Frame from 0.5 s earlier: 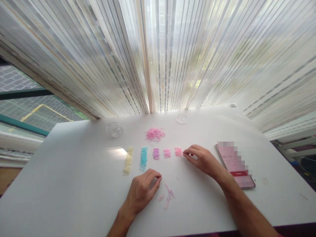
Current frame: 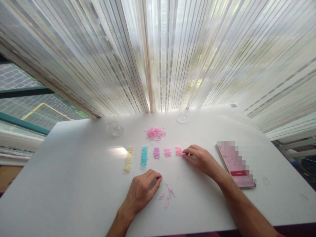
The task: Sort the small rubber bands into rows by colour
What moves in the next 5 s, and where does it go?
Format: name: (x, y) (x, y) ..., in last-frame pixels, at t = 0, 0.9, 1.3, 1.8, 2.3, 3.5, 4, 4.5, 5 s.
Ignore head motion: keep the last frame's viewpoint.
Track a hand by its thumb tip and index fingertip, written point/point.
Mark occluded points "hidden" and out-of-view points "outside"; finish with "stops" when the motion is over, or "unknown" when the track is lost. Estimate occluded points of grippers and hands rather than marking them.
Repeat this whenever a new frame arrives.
pink rubber band: (162, 197) (161, 197) (164, 185) (166, 178) (166, 173) (180, 155) (181, 156) hidden hidden
left hand: (159, 178)/(161, 180) (157, 197)/(160, 199) (160, 187)/(163, 186) (161, 180)/(163, 181) (161, 175)/(162, 175) (161, 174)/(162, 175) (160, 174)/(162, 175) (162, 183)/(166, 179) (163, 185)/(166, 186)
right hand: (185, 155)/(183, 156) (173, 180)/(171, 182) (168, 187)/(167, 185) (170, 178)/(168, 180) (172, 173)/(170, 176) (184, 155)/(181, 156) (187, 156)/(185, 158) (185, 162)/(182, 163) (178, 175)/(176, 178)

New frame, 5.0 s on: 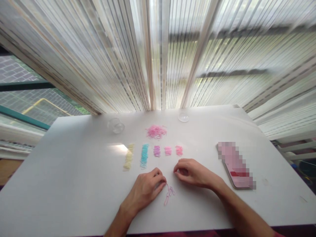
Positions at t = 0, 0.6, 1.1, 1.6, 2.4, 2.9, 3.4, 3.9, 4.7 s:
pink rubber band: (167, 184) (166, 171) (167, 170) (178, 157) (181, 155) stops
left hand: (163, 182)/(165, 183) (161, 171)/(163, 172) (161, 170)/(162, 170) (159, 172)/(161, 168) (162, 183)/(165, 181) (162, 188)/(165, 185) (165, 173)/(166, 173) (177, 159)/(176, 157) (176, 156)/(176, 156)
right hand: (178, 173)/(176, 176) (172, 173)/(171, 173) (171, 172)/(170, 173) (180, 159)/(178, 160) (186, 154)/(185, 156) (183, 156)/(184, 158) (186, 155)/(186, 157) (182, 155)/(186, 161) (184, 158)/(187, 161)

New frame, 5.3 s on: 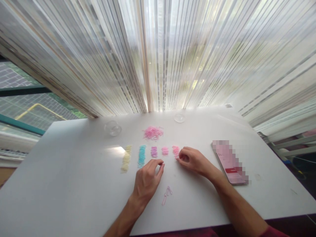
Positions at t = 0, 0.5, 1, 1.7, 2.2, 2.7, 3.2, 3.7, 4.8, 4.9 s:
pink rubber band: (164, 201) (164, 201) (164, 202) (164, 171) (164, 169) (178, 155) (177, 154) (177, 155) hidden hidden
left hand: (162, 164)/(163, 164) (153, 182)/(155, 181) (159, 203)/(162, 206) (160, 172)/(162, 172) (160, 171)/(162, 170) (160, 173)/(161, 171) (159, 171)/(161, 171) (159, 171)/(161, 172) (165, 194)/(165, 193) (165, 194)/(165, 195)
right hand: (179, 158)/(182, 161) (177, 154)/(182, 159) (172, 167)/(177, 173) (167, 171)/(166, 172) (168, 169)/(167, 169) (181, 153)/(180, 155) (181, 153)/(180, 154) (181, 153)/(180, 154) (176, 175)/(178, 175) (175, 180)/(173, 179)

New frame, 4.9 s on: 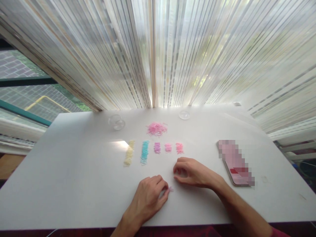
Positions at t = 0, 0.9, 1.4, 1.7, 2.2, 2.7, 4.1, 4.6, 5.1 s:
light pink rubber band: (169, 189) (168, 175) (174, 155) (170, 152) (169, 154) (166, 165) (172, 153) stops
left hand: (167, 189)/(167, 190) (163, 178)/(165, 178) (161, 176)/(164, 175) (161, 176)/(164, 176) (160, 171)/(162, 172) (164, 169)/(163, 165) (165, 151)/(166, 150) (164, 155)/(165, 155) (151, 154)/(153, 154)
right hand: (177, 177)/(176, 175) (174, 176)/(171, 178) (177, 155)/(175, 156) (174, 152)/(172, 154) (173, 155)/(171, 156) (170, 167)/(169, 167) (178, 156)/(176, 157) stops

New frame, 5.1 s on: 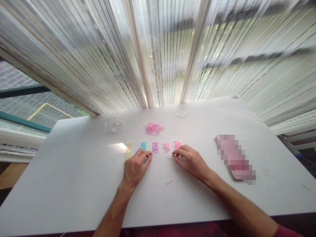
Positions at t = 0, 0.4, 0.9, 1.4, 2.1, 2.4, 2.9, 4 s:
purple rubber band: (154, 153) (154, 154) (156, 155) (167, 156) (167, 152) (156, 152) (155, 154) hidden
purple rubber band: (169, 182) (169, 182) (169, 182) (169, 182) (169, 182) (169, 182) (169, 180) (169, 168)
left hand: (149, 154)/(150, 154) (150, 155)/(152, 155) (155, 157)/(156, 154) (163, 158)/(164, 158) (163, 152)/(164, 151) (154, 152)/(155, 150) (151, 154)/(153, 153) (164, 174)/(167, 171)
right hand: (175, 155)/(173, 157) (174, 155)/(172, 157) (173, 155)/(171, 155) (172, 156)/(169, 158) (174, 154)/(173, 154) (175, 154)/(172, 155) (169, 179)/(169, 176) (174, 169)/(172, 171)

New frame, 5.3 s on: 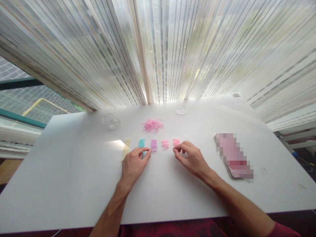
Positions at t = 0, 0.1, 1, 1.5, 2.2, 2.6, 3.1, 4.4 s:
left hand: (150, 151)/(150, 152) (149, 152)/(150, 152) (138, 139)/(138, 139) (152, 131)/(151, 119) (162, 126)/(163, 124) (163, 128)/(164, 121) (163, 126)/(160, 124) (163, 115)/(157, 117)
right hand: (176, 150)/(174, 152) (175, 150)/(174, 152) (186, 137)/(185, 139) (181, 138)/(180, 138) stops

